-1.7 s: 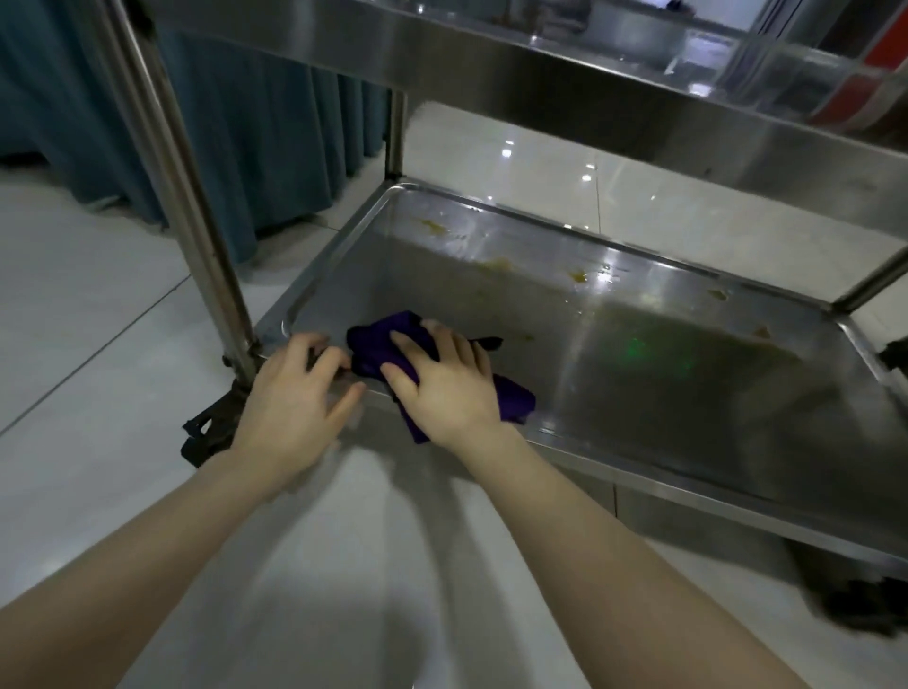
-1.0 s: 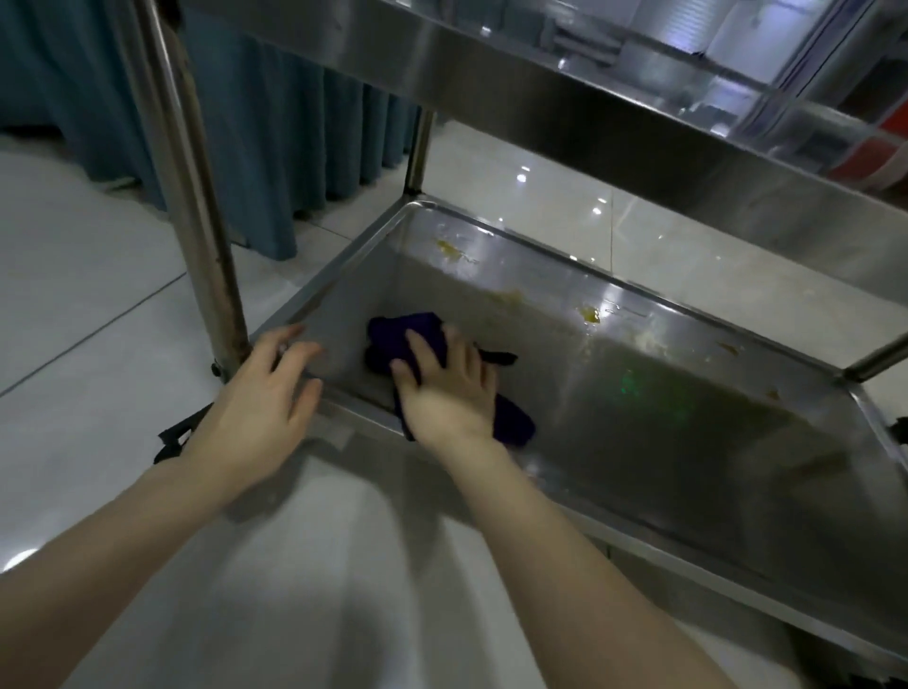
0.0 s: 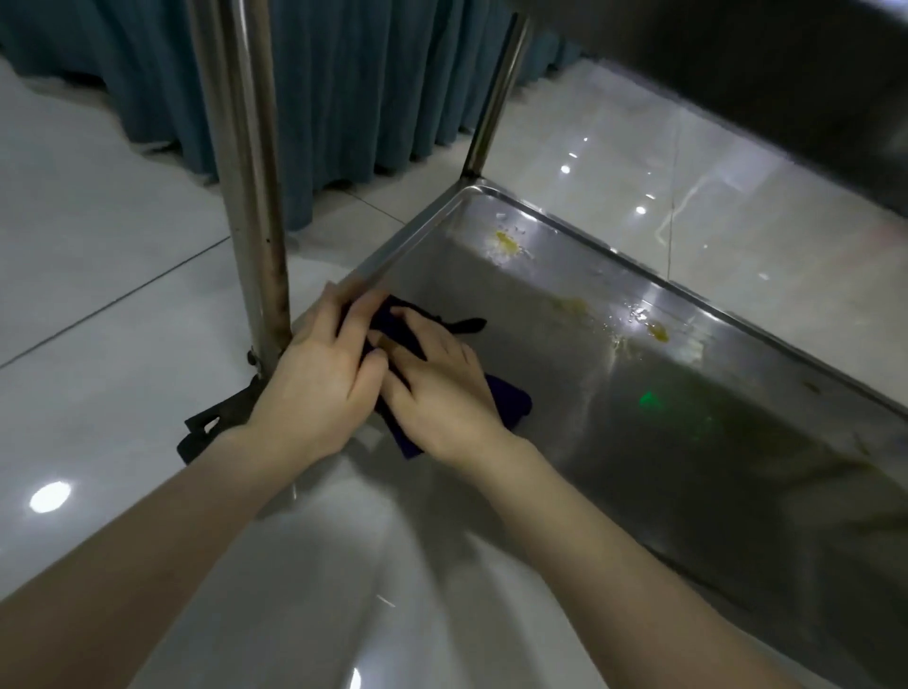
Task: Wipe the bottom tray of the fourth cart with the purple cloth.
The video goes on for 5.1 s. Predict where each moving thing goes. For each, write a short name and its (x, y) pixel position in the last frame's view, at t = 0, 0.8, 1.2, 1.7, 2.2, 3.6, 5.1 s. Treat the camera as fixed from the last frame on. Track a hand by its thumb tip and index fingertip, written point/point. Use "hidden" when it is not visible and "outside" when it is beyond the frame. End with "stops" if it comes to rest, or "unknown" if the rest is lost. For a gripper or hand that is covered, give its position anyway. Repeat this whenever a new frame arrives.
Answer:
purple cloth: (440, 376) (465, 347) (509, 416) (547, 360) (617, 353) (777, 561) (897, 606)
left hand: (376, 342)/(378, 288) (401, 347)/(391, 299) (429, 396)/(417, 323) (436, 404)/(428, 337) (554, 448)/(539, 388) (700, 509)/(654, 454) (823, 588)/(822, 543)
right hand: (377, 358)/(365, 323) (437, 330)/(431, 301) (476, 416)/(470, 372) (518, 347)/(523, 316) (590, 333)/(601, 314) (748, 553)/(739, 496) (862, 575)/(877, 531)

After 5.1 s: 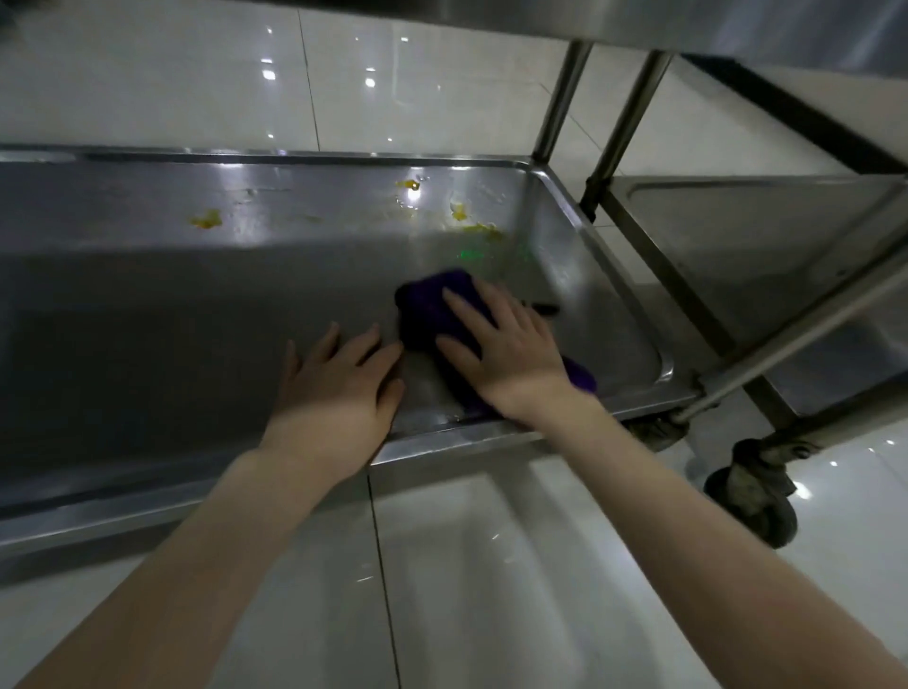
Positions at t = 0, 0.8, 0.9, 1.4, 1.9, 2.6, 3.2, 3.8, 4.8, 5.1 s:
purple cloth: (482, 338) (519, 248) (517, 256) (566, 261) (609, 327) (464, 273) (328, 285) (335, 374) (382, 366) (317, 351)
left hand: (400, 374)/(402, 331) (451, 351)/(454, 312) (456, 351)/(454, 313) (454, 353)/(451, 318) (452, 354)/(451, 319) (261, 384)/(262, 351) (280, 354)/(274, 342) (251, 340)/(254, 296) outside outside
right hand: (443, 335)/(452, 286) (490, 242)/(505, 218) (487, 251)/(501, 224) (541, 253)/(556, 227) (581, 316)/(592, 281) (440, 268)/(451, 237) (300, 295)/(298, 255) (281, 400)/(282, 342) (340, 366)/(368, 315) (264, 339)/(312, 299)

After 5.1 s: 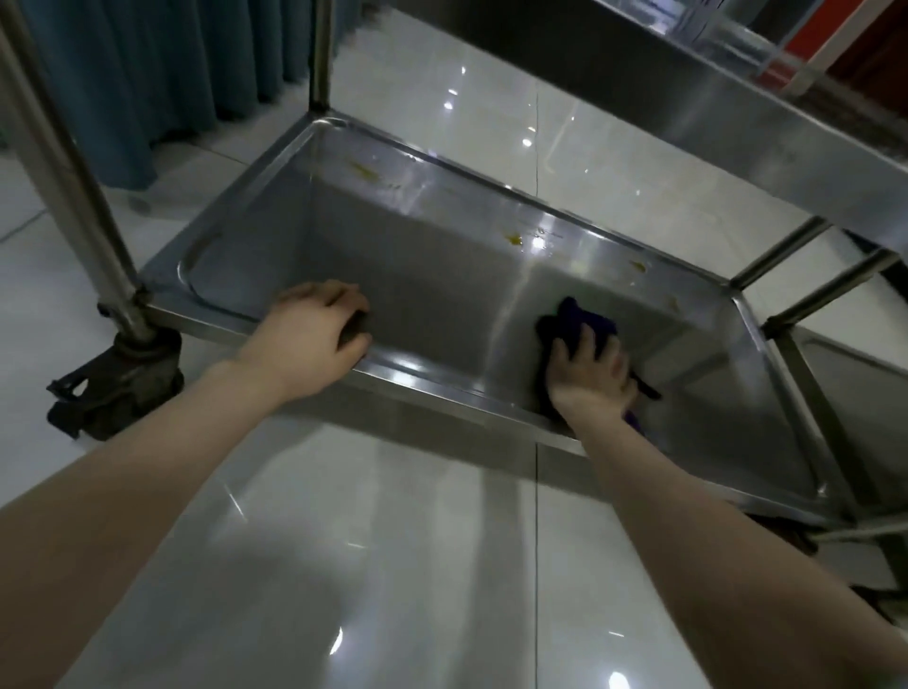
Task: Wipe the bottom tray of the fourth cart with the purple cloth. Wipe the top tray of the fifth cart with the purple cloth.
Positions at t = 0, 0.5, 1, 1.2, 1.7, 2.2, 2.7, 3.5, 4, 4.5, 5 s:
purple cloth: (585, 364) (545, 315) (359, 226) (348, 235) (411, 230) (295, 276) (319, 282) (414, 414) hidden hidden hidden
left hand: (364, 336)/(356, 312) (302, 293)/(297, 260) (279, 259)/(257, 208) (264, 241)/(237, 194) (265, 238)/(220, 175) (263, 230)/(223, 165) (262, 234)/(229, 175) (209, 394)/(210, 310) unknown
right hand: (561, 341)/(590, 327) (524, 299)/(539, 278) (327, 213)/(346, 190) (324, 226)/(333, 199) (387, 213)/(412, 200) (241, 295)/(229, 255) (287, 298)/(276, 250) (392, 454)/(369, 386) unknown

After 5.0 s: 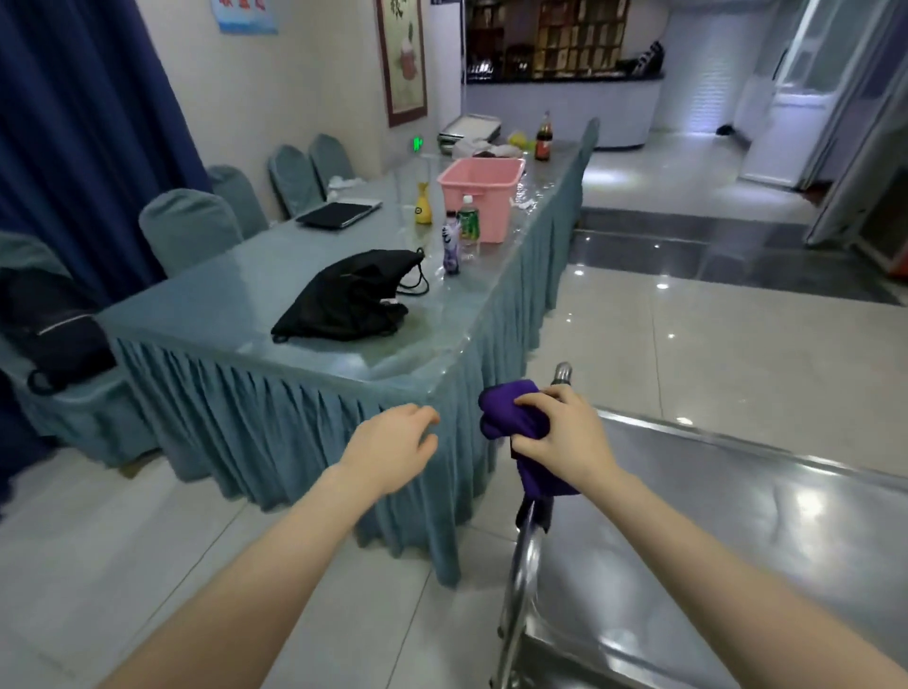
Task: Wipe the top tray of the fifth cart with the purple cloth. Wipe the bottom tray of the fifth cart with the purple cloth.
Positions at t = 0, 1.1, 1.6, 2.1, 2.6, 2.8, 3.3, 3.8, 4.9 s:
purple cloth: (529, 433) (685, 385) (798, 445) (818, 489) (759, 475) (734, 471) (694, 397) (651, 336) (703, 565)
left hand: (433, 427)/(436, 415) (630, 334)/(644, 335) (773, 380)/(792, 390) (822, 446)/(841, 466) (818, 431)/(834, 451) (823, 441)/(837, 463) (826, 419)/(834, 438) (749, 366)/(749, 379) (762, 590)/(771, 613)
right hand: (513, 440)/(516, 400) (666, 383)/(695, 369) (777, 431)/(822, 434) (801, 474)/(848, 496) (755, 461)/(792, 487) (731, 459)/(764, 486) (701, 391)/(706, 412) (661, 333)/(654, 347) (707, 559)/(710, 577)

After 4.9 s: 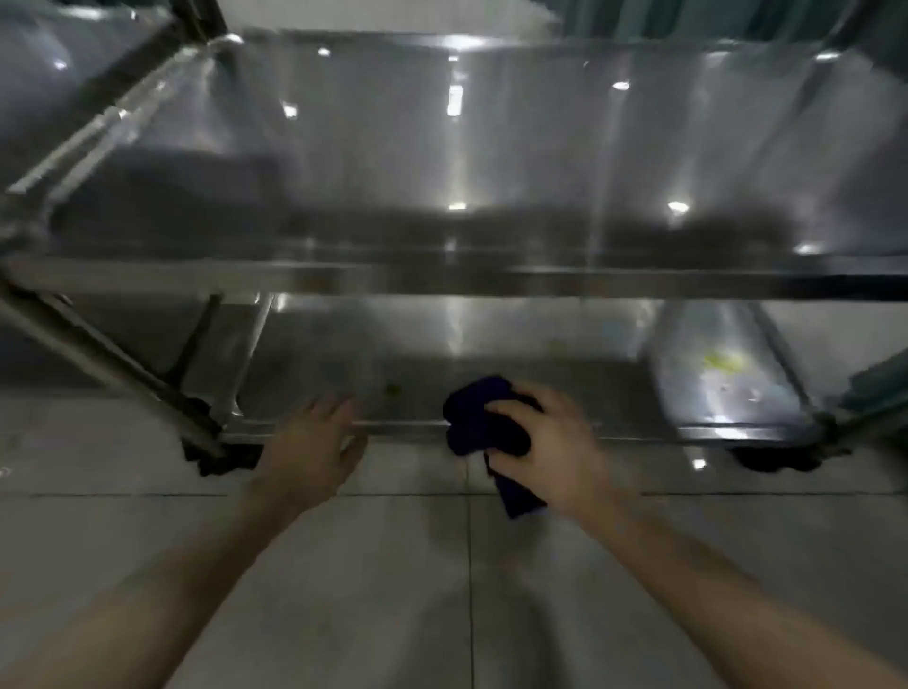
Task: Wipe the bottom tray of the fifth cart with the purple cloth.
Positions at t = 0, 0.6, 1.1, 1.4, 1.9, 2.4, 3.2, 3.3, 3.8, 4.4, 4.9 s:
purple cloth: (499, 433) (403, 413) (364, 391) (360, 317) (302, 328) (296, 364) (373, 325) (371, 375) (448, 322) (506, 320) (517, 349)
left hand: (366, 433)/(362, 404) (323, 415)/(284, 353) (290, 376)/(257, 336) (284, 368)/(264, 341) (248, 360)/(236, 332) (240, 364)/(231, 332) (287, 372)/(274, 339) (289, 374)/(280, 345) (386, 381)/(390, 357) (442, 377)/(451, 354) (446, 373)/(450, 357)
right hand: (488, 456)/(489, 407) (370, 418)/(374, 392) (326, 398)/(327, 372) (328, 312)/(337, 288) (267, 329)/(269, 305) (256, 369)/(248, 347) (341, 318)/(342, 296) (338, 376)/(335, 354) (422, 318)/(429, 293) (483, 313)/(491, 291) (499, 340)/(510, 317)

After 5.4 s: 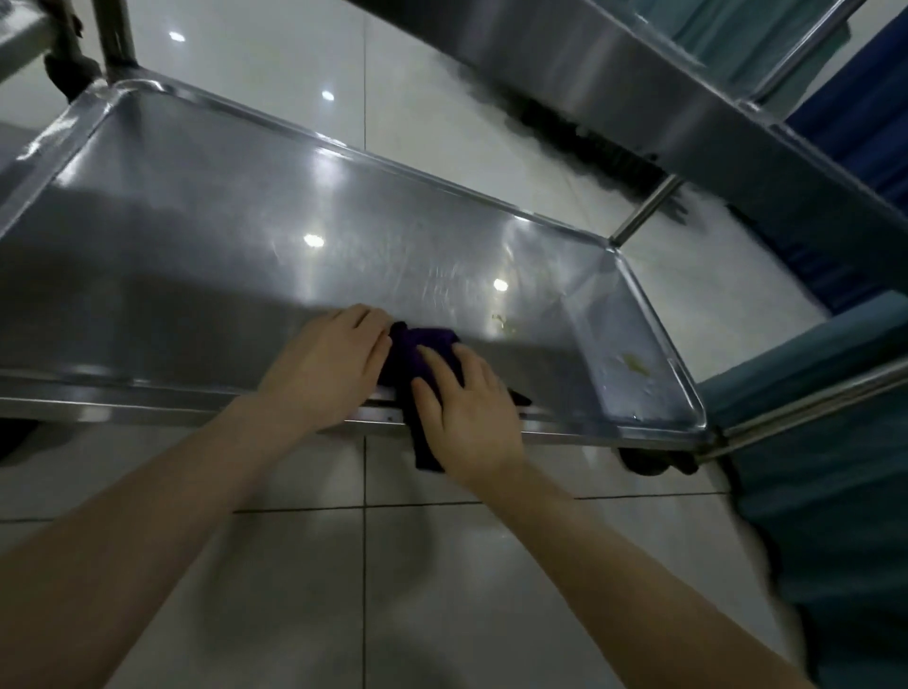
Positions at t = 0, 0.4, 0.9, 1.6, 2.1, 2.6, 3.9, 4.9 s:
purple cloth: (447, 386) (508, 339) (528, 302) (578, 323) (619, 323) (639, 373) (644, 390) (613, 369)
left hand: (383, 337)/(383, 340) (409, 374)/(389, 352) (493, 374)/(464, 334) (540, 372)/(526, 332) (600, 393)/(575, 359) (608, 390)/(577, 355) (589, 364)/(578, 361) (589, 367)/(576, 356)
right hand: (423, 379)/(429, 351) (488, 329)/(494, 302) (517, 291)/(521, 275) (569, 309)/(570, 295) (612, 309)/(614, 293) (627, 356)/(629, 333) (627, 372)/(629, 351) (599, 360)/(597, 333)

